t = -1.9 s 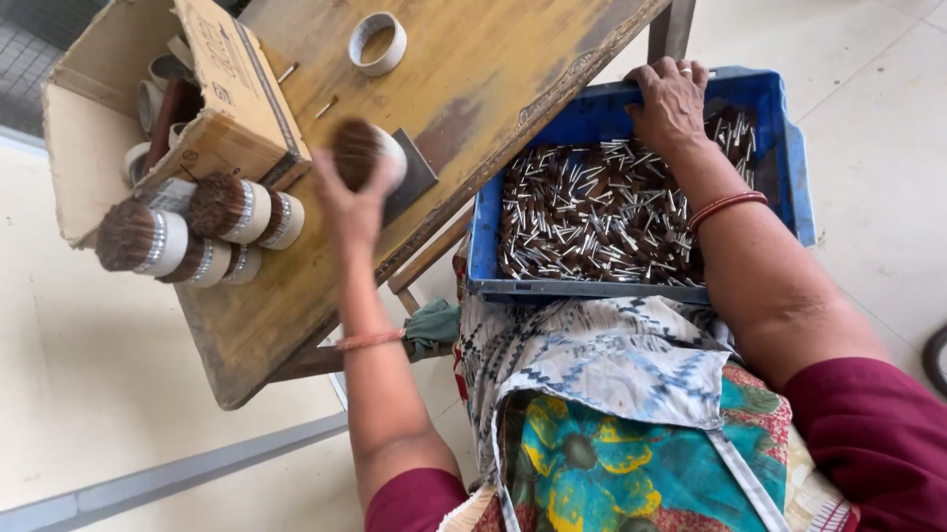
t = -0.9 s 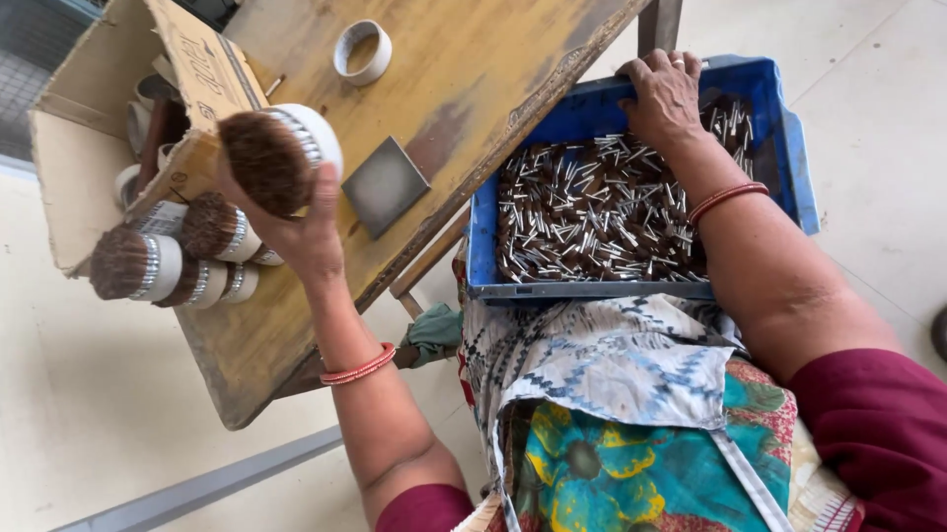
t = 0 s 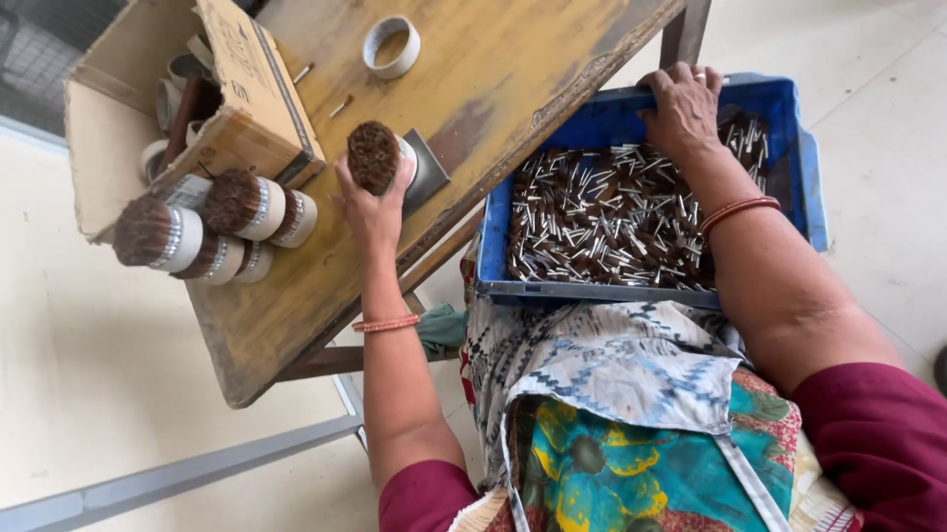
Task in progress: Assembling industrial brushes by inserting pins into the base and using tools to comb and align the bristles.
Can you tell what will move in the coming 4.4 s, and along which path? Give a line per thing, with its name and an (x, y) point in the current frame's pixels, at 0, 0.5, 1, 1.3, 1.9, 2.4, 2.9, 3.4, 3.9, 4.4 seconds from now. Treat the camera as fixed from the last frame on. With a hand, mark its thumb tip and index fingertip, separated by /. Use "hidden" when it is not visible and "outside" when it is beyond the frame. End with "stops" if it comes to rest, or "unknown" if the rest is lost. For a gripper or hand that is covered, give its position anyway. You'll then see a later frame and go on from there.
round brown-bristle brush with white base: (380, 158) (341, 151) (397, 168) (297, 146) (386, 162) (394, 174) (370, 150) (326, 145) (397, 165) (378, 156)
left hand: (408, 163)/(353, 146) (405, 168)/(338, 129) (431, 186)/(354, 152) (360, 159)/(301, 131) (431, 178)/(361, 130) (424, 187)/(344, 154) (395, 148)/(320, 135) (386, 166)/(317, 128) (432, 182)/(352, 146) (411, 168)/(352, 152)

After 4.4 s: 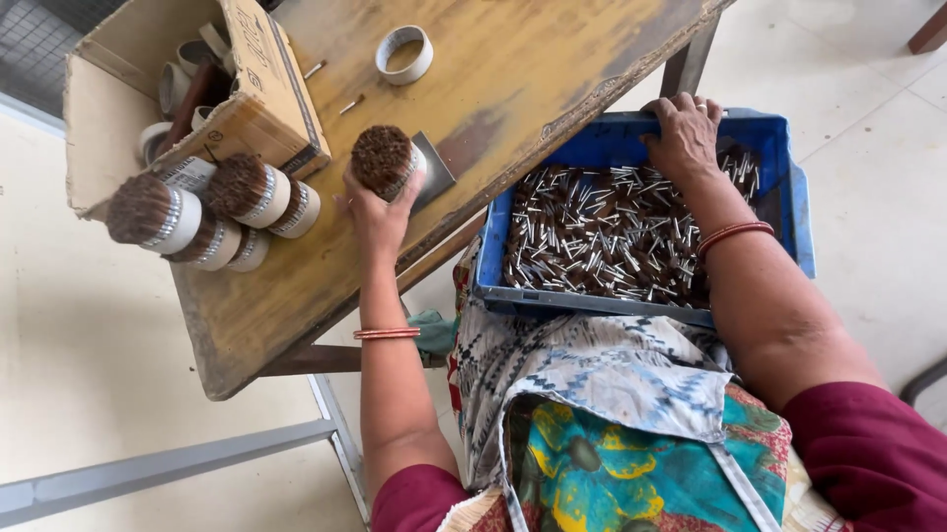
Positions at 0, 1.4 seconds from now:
round brown-bristle brush with white base: (388, 161) (327, 189)
left hand: (420, 176)/(360, 156) (364, 187)/(289, 175)

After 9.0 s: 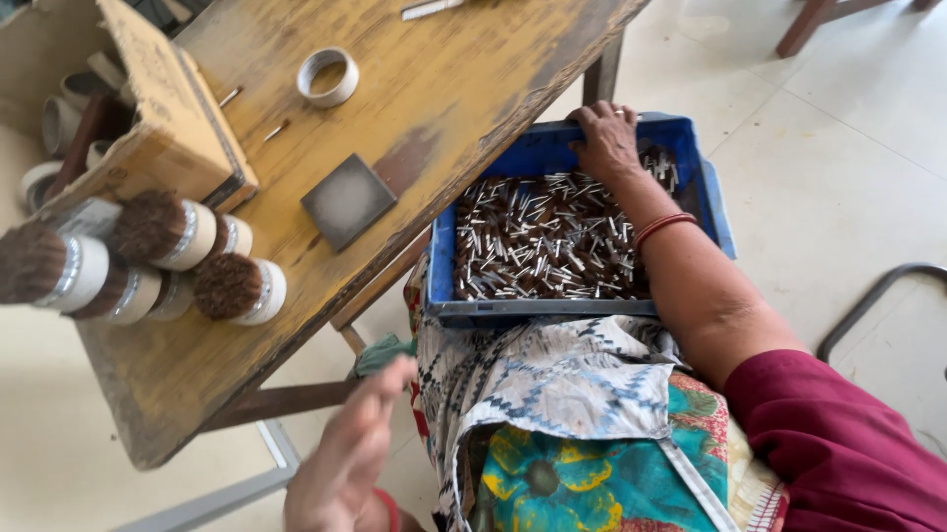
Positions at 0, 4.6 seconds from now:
blue plastic crate of bristle pins: (574, 222) (586, 193)
right hand: (571, 148)/(572, 117) (588, 126)/(588, 96)

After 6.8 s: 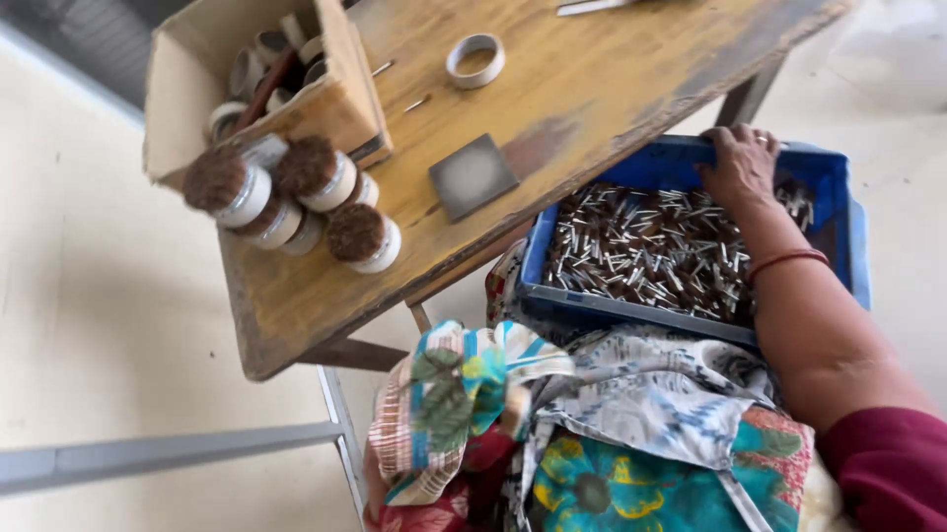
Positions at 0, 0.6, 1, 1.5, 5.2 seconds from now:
blue plastic crate of bristle pins: (692, 244) (693, 252) (697, 231) (667, 212) hidden
metal comb with dark handle: (595, 6) (595, 6) (595, 6) (652, 17) (449, 25)
left hand: (426, 488)/(428, 473) (472, 395)/(476, 382) (619, 278)/(616, 261) (618, 276)/(614, 278) (334, 255)/(266, 260)
right hand: (698, 170)/(709, 137) (710, 173)/(726, 133) (673, 176)/(668, 163) (673, 1)/outside unknown

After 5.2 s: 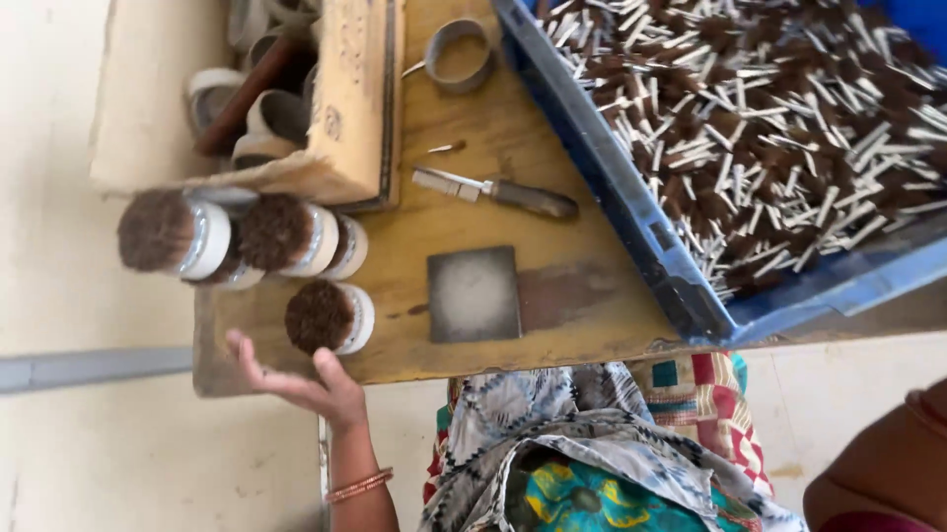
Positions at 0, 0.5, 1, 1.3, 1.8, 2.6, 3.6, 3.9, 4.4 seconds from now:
round brown-bristle brush with white base: (329, 318) (332, 318) (406, 301) (409, 272) (408, 271) (350, 417) (351, 466) (407, 424) (389, 432)
metal comb with dark handle: (493, 192) (493, 192) (493, 192) (493, 192) (493, 192) (493, 192) (305, 396) (242, 507) (280, 515)
left hand: (319, 348)/(242, 339) (402, 290)/(287, 295) (453, 281)/(344, 274) (435, 257)/(327, 245) (433, 261)/(318, 247) (422, 400)/(354, 366) (350, 474)/(384, 417) (400, 440)/(456, 387) (398, 437)/(418, 392)

